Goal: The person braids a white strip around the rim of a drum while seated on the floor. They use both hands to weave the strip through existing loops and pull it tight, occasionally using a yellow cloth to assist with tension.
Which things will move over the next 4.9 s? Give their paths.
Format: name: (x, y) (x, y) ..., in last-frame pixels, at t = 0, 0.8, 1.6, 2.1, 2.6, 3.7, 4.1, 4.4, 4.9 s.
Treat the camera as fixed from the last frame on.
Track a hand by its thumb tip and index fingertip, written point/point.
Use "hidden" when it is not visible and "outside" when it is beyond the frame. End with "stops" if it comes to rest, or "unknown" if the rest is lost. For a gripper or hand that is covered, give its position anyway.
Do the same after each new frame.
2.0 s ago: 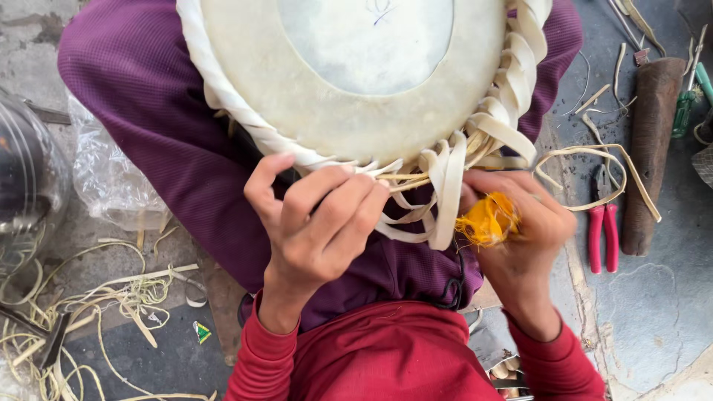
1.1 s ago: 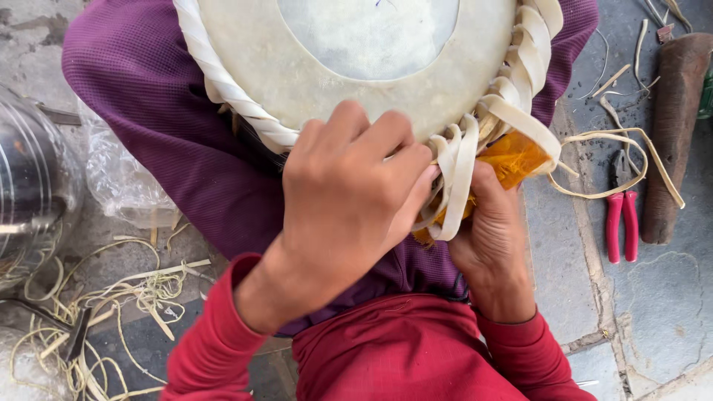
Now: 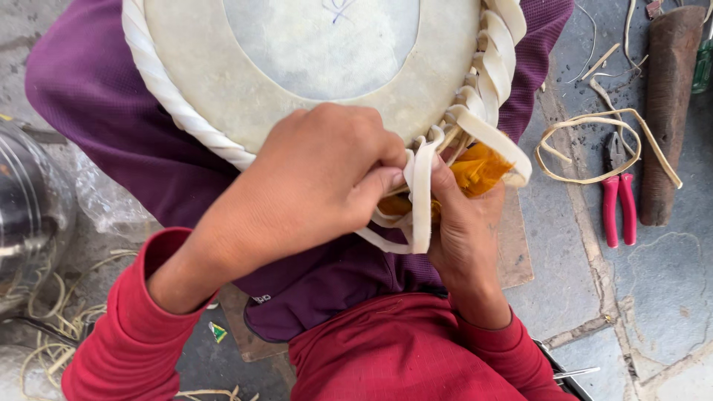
drum with cream skin head: (321, 56) (321, 56) (321, 56) (321, 56) (321, 56) (388, 157) (388, 170) (345, 108) (356, 73)
white lacing strip: (421, 206) (397, 213) (406, 218) (348, 296) (407, 263) (435, 244) (443, 268) (312, 255) (413, 244)
yellow cloth with blue patch: (477, 173) (449, 186) (521, 260) (446, 360) (376, 259) (422, 285) (429, 306) (317, 271) (381, 242)
left hand: (392, 176)/(387, 171) (317, 212)/(306, 193) (352, 240)/(347, 242) outside/(324, 365) (399, 350)/(395, 327) (325, 285)/(335, 264) (325, 278)/(334, 257) (186, 180)/(238, 175) (190, 148)/(173, 128)
right hand: (436, 162)/(439, 143) (406, 173)/(418, 144) (551, 240)/(566, 231) (438, 375)/(453, 344) (338, 301)/(342, 267) (455, 261)/(417, 238) (426, 311)/(439, 282) (316, 293)/(315, 284) (417, 268)/(398, 221)

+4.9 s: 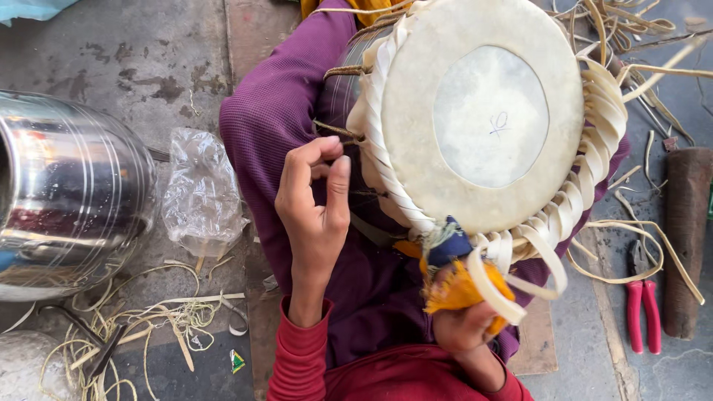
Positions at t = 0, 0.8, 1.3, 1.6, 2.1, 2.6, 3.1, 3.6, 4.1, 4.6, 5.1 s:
drum with cream skin head: (481, 125) (513, 142) (499, 166) (501, 192) (484, 123) (450, 95) (431, 84) (416, 98) (418, 99) (414, 96) (421, 101)
white lacing strip: (490, 287) (518, 290) (503, 252) (523, 268) (517, 290) (475, 273) (467, 253) (449, 229) (461, 240) (464, 228) (473, 230)
yellow cloth with blue patch: (457, 281) (480, 310) (488, 295) (498, 314) (477, 279) (449, 266) (444, 247) (462, 266) (482, 257) (499, 244) (510, 243)
left hand: (343, 159)/(330, 142) (460, 253)/(472, 208) (436, 245)/(449, 218) (446, 257)/(450, 233) (370, 117)/(353, 128) (326, 88)/(309, 109) (297, 100)/(278, 96) (451, 257)/(436, 223) (444, 225)/(437, 192) (445, 218)/(439, 210) (444, 219)/(447, 216)
right hand: (497, 310)/(472, 264) (467, 308)/(509, 286) (534, 274)/(489, 256) (550, 300)/(519, 294) (510, 297)/(520, 273) (464, 289)/(456, 267) (452, 265)/(474, 250) (448, 259)/(461, 252) (494, 230)/(521, 198) (493, 220)/(516, 210) (508, 219)/(522, 226)

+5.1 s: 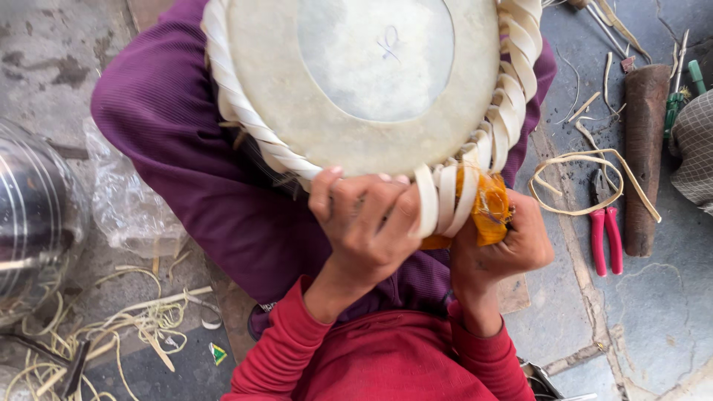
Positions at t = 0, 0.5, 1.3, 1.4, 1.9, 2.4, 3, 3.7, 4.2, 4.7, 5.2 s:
drum with cream skin head: (370, 69) (396, 63) (397, 66) (398, 67) (415, 70) (370, 120) (378, 99) stops
white lacing strip: (443, 203) (468, 203) (467, 216) (466, 215) (421, 217) (392, 240) (386, 233) (431, 211) (442, 218) (438, 220) (447, 221)
yellow cloth with blue patch: (481, 209) (510, 199) (498, 215) (501, 216) (447, 236) (461, 277) (471, 235) (543, 233) (470, 245) (444, 242) (460, 241)
left hand: (411, 196)/(414, 194) (447, 190)/(445, 203) (448, 197)/(439, 216) (450, 197)/(442, 214) (410, 256)/(407, 202) (288, 216)/(309, 204) (384, 273)/(371, 268) (396, 270)/(367, 235) (387, 272)/(384, 268) (346, 209)/(342, 218) (340, 196)/(345, 204)
right hand: (477, 185)/(493, 190) (480, 189)/(499, 176) (452, 202)/(475, 189) (469, 207)/(492, 187) (463, 208)/(452, 190) (481, 212)/(460, 216) (458, 226)/(482, 210) (608, 170)/(580, 167) (456, 224)/(466, 205) (486, 230)/(467, 216) (522, 190)/(491, 221)

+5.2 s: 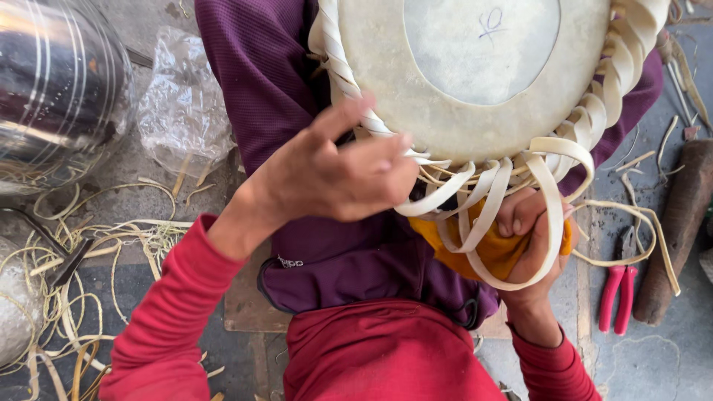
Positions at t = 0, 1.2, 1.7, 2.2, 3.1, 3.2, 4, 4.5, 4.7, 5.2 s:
drum with cream skin head: (479, 61) (496, 77) (488, 98) (498, 39) (485, 66) (485, 66) (485, 66) (498, 41) (522, 85) (533, 126)
white lacing strip: (485, 217) (619, 160) (638, 162) (519, 203) (463, 208) (464, 223) (492, 233) (398, 210) (453, 219) (489, 209)
yellow cloth with blue patch: (485, 245) (545, 267) (563, 288) (618, 284) outside outside (409, 202) (389, 224) (396, 238) (441, 266)
left hand: (389, 159)/(393, 168) (435, 196)/(417, 170) (439, 208)/(412, 174) (460, 191)/(467, 184) (405, 237)/(402, 236) (410, 276)/(406, 272) (468, 285)/(489, 291) (395, 115)/(405, 113) (429, 150)/(424, 147) (445, 190)/(436, 185)
right hand: (567, 210)/(522, 234) (678, 237)/(622, 272) (698, 236)/(656, 273) (621, 265)/(664, 270) (689, 350)/outside (636, 361)/(655, 321) (417, 246)/(423, 217) (383, 232)/(381, 230) (450, 248)/(422, 259) (513, 246)/(493, 282)

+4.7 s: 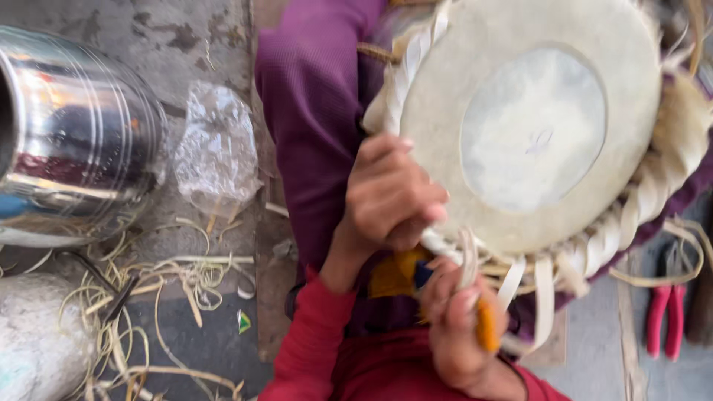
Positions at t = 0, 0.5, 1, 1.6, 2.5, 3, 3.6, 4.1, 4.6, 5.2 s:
drum with cream skin head: (526, 131) (541, 170) (563, 181) (555, 183) (523, 122) (515, 93) (507, 162) (508, 130) (502, 123) (482, 102)
white lacing strip: (468, 258) (504, 246) (528, 272) (533, 264) (423, 272) (470, 259) (438, 301) (428, 245) (438, 271) (493, 225)
yellow cloth with blue patch: (412, 278) (460, 303) (472, 314) (474, 312) (439, 306) (506, 323) (462, 374) (590, 363) (493, 339) (463, 309)
left hand: (436, 204)/(433, 195) (455, 241)/(447, 229) (483, 260)/(473, 239) (472, 262)/(472, 240) (404, 150)/(419, 150) (443, 290)/(462, 247) (465, 350)/(468, 337) (373, 254)/(363, 248) (422, 344)/(403, 297) (504, 245)/(516, 198)
right hand: (466, 289)/(440, 298) (531, 283)/(514, 319) (552, 313)/(522, 338) (570, 305)/(545, 339) (449, 304)/(431, 299) (473, 292)/(458, 301) (433, 333)/(423, 328) (675, 382)/(666, 366) (542, 300)/(529, 282) (481, 286)/(493, 266)

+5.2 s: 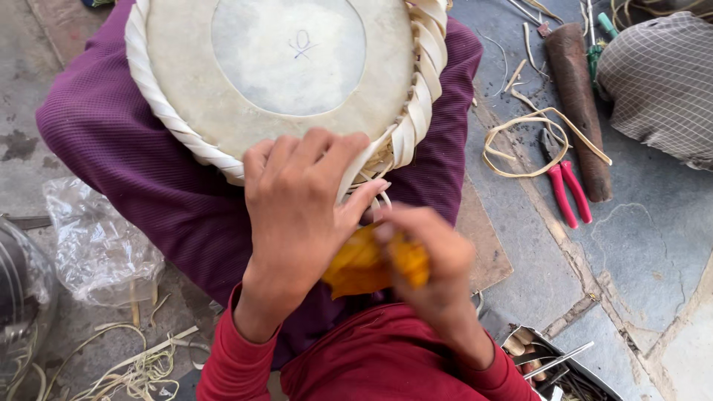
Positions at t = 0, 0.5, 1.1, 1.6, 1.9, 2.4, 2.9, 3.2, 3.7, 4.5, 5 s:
drum with cream skin head: (284, 67) (290, 84) (300, 102) stops
white lacing strip: (356, 173) (357, 177) (341, 233) (339, 220) (344, 211) (401, 165) (412, 172) (360, 263) (410, 158) (405, 151) (366, 167)
yellow cloth with blue patch: (373, 262) (388, 228) (378, 220) (375, 214) (375, 211) (431, 203) (409, 233) (402, 228) (428, 206) (431, 220) (408, 220)
left hand: (378, 187)/(360, 139) (360, 185)/(347, 161) (351, 160)/(336, 121) (334, 151)/(327, 155) (345, 175)/(344, 169) (354, 195)/(354, 189) (361, 196)/(358, 191) (362, 193)/(359, 182) (380, 189)/(382, 179) (381, 184)/(380, 175) (363, 207)/(332, 185)
right hand: (382, 233)/(378, 210) (407, 188)/(418, 168) (382, 171)/(392, 171) (381, 177)/(388, 164) (391, 164)/(391, 164) (401, 188)/(404, 190) (407, 200)/(411, 188) (407, 187)/(400, 171) (405, 195)/(411, 173) (420, 196)/(416, 190) (421, 191)/(433, 163)

